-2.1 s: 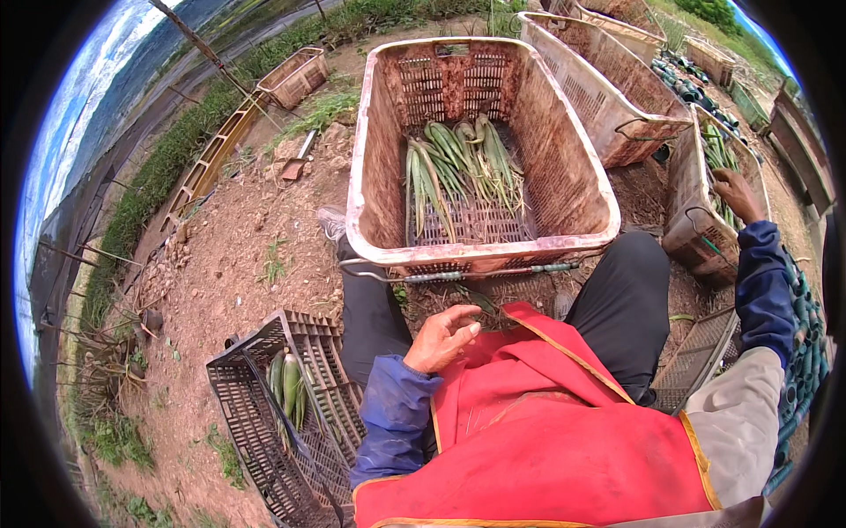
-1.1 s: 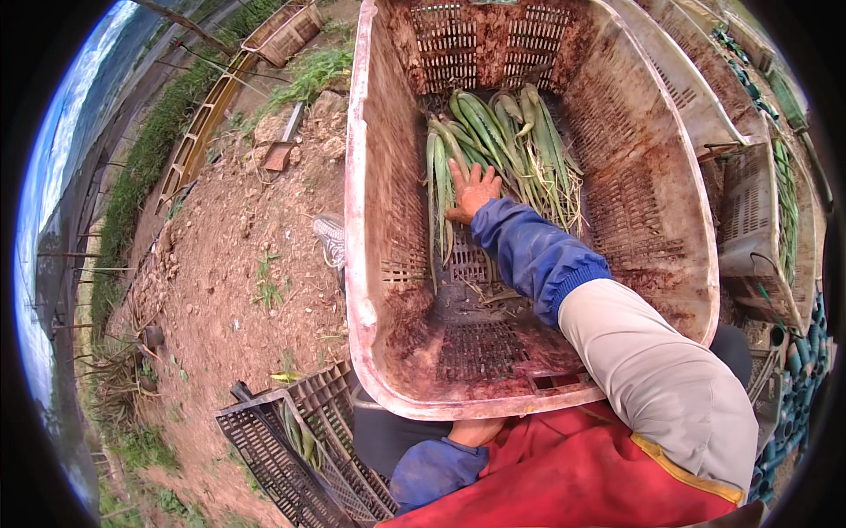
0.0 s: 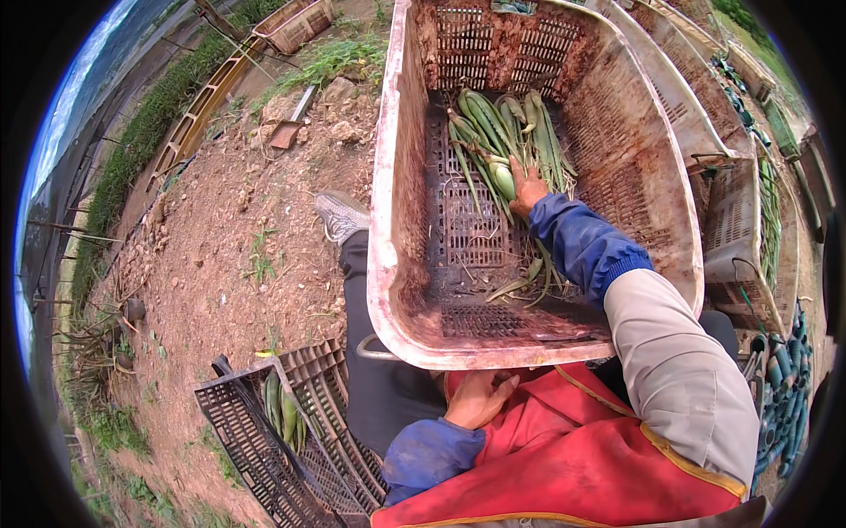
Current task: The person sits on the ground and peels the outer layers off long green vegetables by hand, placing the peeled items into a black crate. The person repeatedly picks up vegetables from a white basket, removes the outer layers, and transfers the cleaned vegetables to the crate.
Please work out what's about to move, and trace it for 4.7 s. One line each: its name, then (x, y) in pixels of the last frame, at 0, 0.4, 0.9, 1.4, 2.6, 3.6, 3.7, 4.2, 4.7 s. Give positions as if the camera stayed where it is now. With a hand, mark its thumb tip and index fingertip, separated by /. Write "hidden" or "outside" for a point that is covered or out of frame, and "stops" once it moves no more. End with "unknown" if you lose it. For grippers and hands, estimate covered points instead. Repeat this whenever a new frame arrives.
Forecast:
aloe plant with long green leaves: (510, 193) (531, 157) (754, 170) (543, 449) (332, 420) (713, 455) (720, 465) (703, 470) (733, 485)
small knife with dark handle: hidden hidden hidden hidden (636, 327) (753, 313) (759, 323) (722, 327) (765, 295)
left hand: (516, 378)/(507, 367) (517, 375)/(508, 352) (462, 391)/(476, 337) (436, 388)/(479, 298) (238, 406)/(254, 321) (701, 397)/(697, 308) (712, 407)/(713, 321) (707, 409)/(718, 345) (719, 437)/(739, 349)
right hand: (511, 206)/(513, 155) (542, 144)/(520, 102) (721, 90)/outside (558, 392)/(506, 313) (628, 337)/(634, 338) (739, 341)/(746, 326) (746, 348)/(751, 337) (714, 331)/(711, 333) (757, 310)/(756, 306)

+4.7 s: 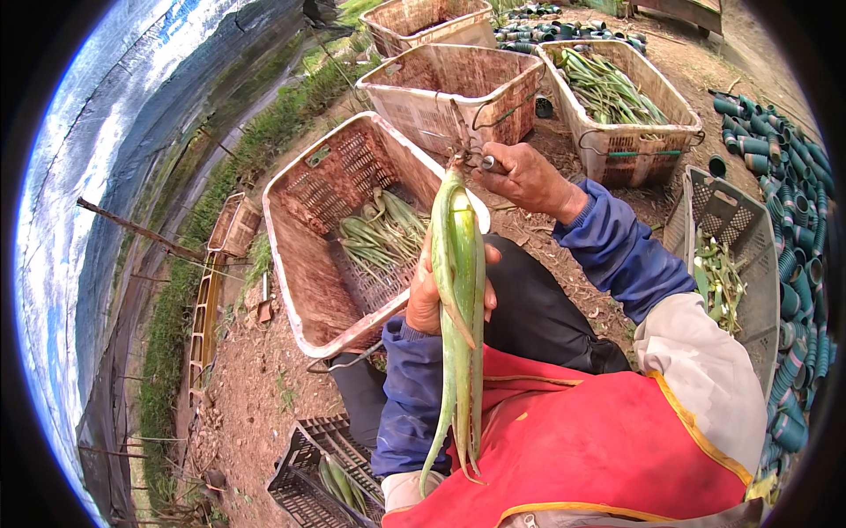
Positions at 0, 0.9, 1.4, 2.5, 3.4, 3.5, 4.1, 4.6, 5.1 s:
aloe plant with long green leaves: (459, 277) (404, 274) (319, 300) (339, 291) (312, 319) (315, 323) (319, 334) (346, 336) (313, 377)
left hand: (438, 269)/(457, 214) (423, 285)/(393, 230) (353, 290)/(302, 263) (323, 296)/(347, 269) (331, 302)/(309, 285) (337, 305)/(307, 289) (317, 314)/(307, 293) (350, 319)/(351, 299) (286, 370)/(291, 335)
right hand: (479, 176)/(496, 172) (564, 278)/(572, 276) (389, 185)/(396, 190) (299, 244)/(311, 252) (312, 284)/(318, 290) (316, 289)/(322, 291) (315, 282)/(322, 285) (318, 290)/(327, 288) (318, 273)/(330, 272)

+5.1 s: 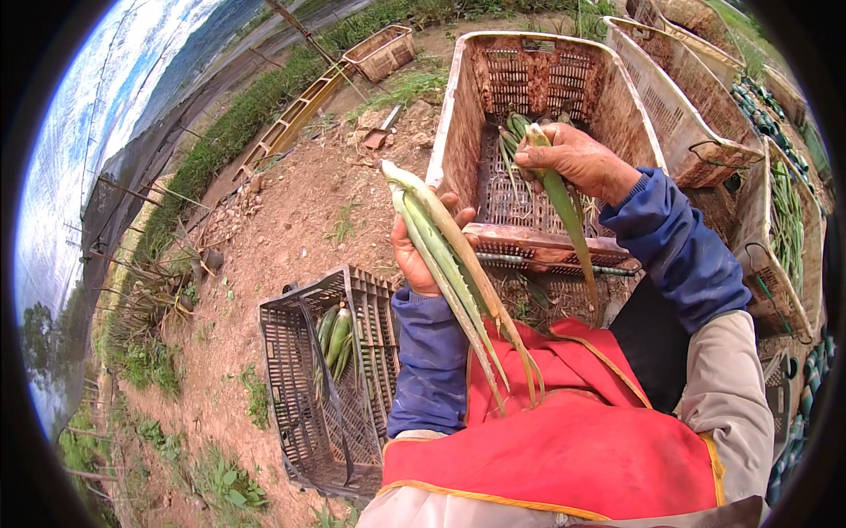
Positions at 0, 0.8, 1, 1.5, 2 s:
aloe plant with long green leaves: (447, 257) (309, 334) (259, 336) (280, 346) (329, 345)
left hand: (395, 219)/(431, 189) (263, 298)/(285, 286) (262, 328)/(255, 323) (287, 352)/(263, 337) (467, 297)/(470, 288)
right hand: (517, 155)/(525, 162) (792, 177)/(787, 179) (809, 275)/(807, 280) (794, 287)/(793, 288) (629, 133)/(631, 120)

